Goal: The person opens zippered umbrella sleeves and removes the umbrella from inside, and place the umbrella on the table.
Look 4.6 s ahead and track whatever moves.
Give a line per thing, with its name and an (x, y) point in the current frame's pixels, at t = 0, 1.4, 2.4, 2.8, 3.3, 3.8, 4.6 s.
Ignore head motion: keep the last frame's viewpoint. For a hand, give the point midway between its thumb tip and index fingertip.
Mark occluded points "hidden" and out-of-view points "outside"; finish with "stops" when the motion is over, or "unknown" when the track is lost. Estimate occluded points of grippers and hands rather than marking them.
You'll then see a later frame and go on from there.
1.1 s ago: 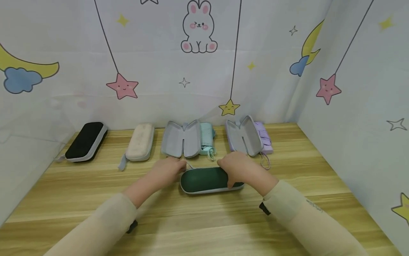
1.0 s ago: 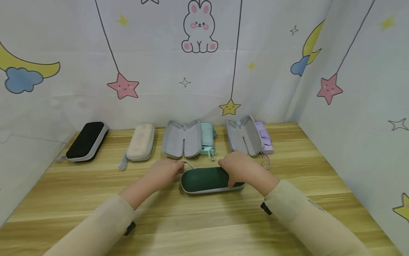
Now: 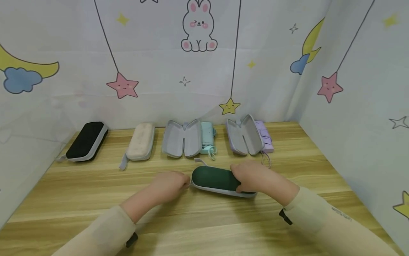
left hand: (182, 185) (212, 186) (203, 187) (199, 196) (204, 203) (211, 207) (204, 172)
right hand: (231, 181) (219, 170) (223, 185) (218, 182) stops

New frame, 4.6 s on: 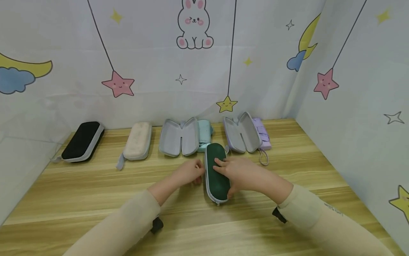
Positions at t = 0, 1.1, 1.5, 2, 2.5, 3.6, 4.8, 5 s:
left hand: (201, 170) (203, 161) (201, 164) (197, 166) stops
right hand: (217, 181) (210, 201) (211, 206) (216, 211) (215, 210) (231, 196) (229, 171) (229, 167)

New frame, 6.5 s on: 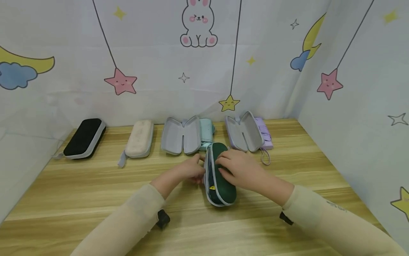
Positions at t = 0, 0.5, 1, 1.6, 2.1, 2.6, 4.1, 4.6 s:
dark green zippered umbrella case: (220, 175) (225, 176) (230, 176) (230, 176) (231, 177) (225, 179) (230, 179) (231, 178)
dark green folded umbrella: (213, 183) (221, 179) (221, 179) (222, 179) (224, 179) (235, 167) (252, 172) (252, 173)
left hand: (202, 165) (205, 162) (205, 162) (205, 162) (204, 163) (201, 162) (205, 158) (209, 158)
right hand: (214, 166) (215, 176) (217, 169) (212, 171) (211, 171) (223, 158) (238, 171) (238, 174)

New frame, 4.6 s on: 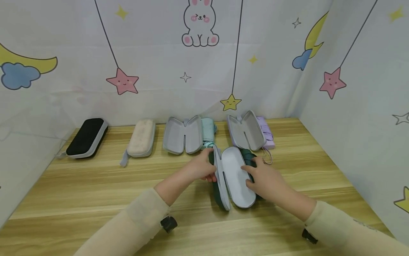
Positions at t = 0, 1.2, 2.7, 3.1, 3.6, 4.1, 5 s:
dark green zippered umbrella case: (233, 178) (254, 186) (307, 180) (309, 170) (301, 153) (294, 139) (290, 129)
dark green folded umbrella: (254, 172) (269, 170) (320, 164) (323, 159) (316, 146) (308, 135) (304, 128)
left hand: (210, 158) (212, 159) (225, 166) (226, 166) (224, 167) (220, 170) (214, 169)
right hand: (240, 173) (260, 181) (309, 175) (311, 166) (304, 152) (297, 140) (294, 130)

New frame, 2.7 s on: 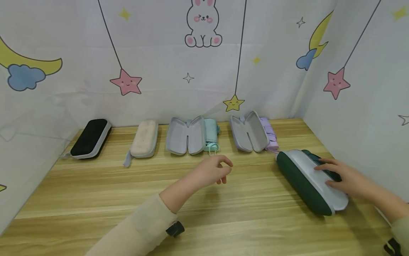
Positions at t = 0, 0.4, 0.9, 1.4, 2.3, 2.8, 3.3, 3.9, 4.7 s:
dark green zippered umbrella case: (312, 182) (314, 171) (306, 155) (298, 140) (294, 130) stops
dark green folded umbrella: (325, 166) (328, 161) (321, 147) (312, 135) (309, 128) (311, 129) (312, 130) stops
left hand: (228, 167) (229, 168) (228, 168) (224, 171) (217, 170) (215, 170) (204, 169) (170, 164) unknown
right hand: (314, 176) (316, 167) (308, 153) (301, 141) (298, 131) (296, 127) (283, 123) (257, 128) (217, 163)

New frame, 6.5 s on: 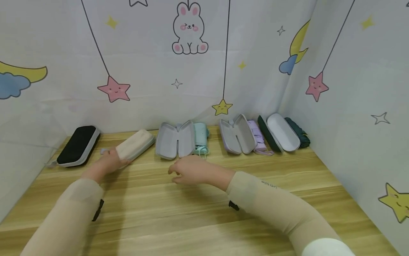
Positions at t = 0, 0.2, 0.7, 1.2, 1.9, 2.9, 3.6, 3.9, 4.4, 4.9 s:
cream zippered umbrella case: (134, 146) (131, 149) (131, 157) (131, 166) (140, 176) (160, 178) (183, 177) (195, 175) (212, 174) (216, 175)
left hand: (120, 154) (117, 157) (116, 163) (116, 171) (125, 177) (150, 183) (172, 182) (184, 180) (199, 179) (204, 178)
right hand: (169, 176) (169, 176) (169, 175) (167, 173) (156, 173) (175, 172) (197, 170) (209, 169) (224, 168) (228, 169)

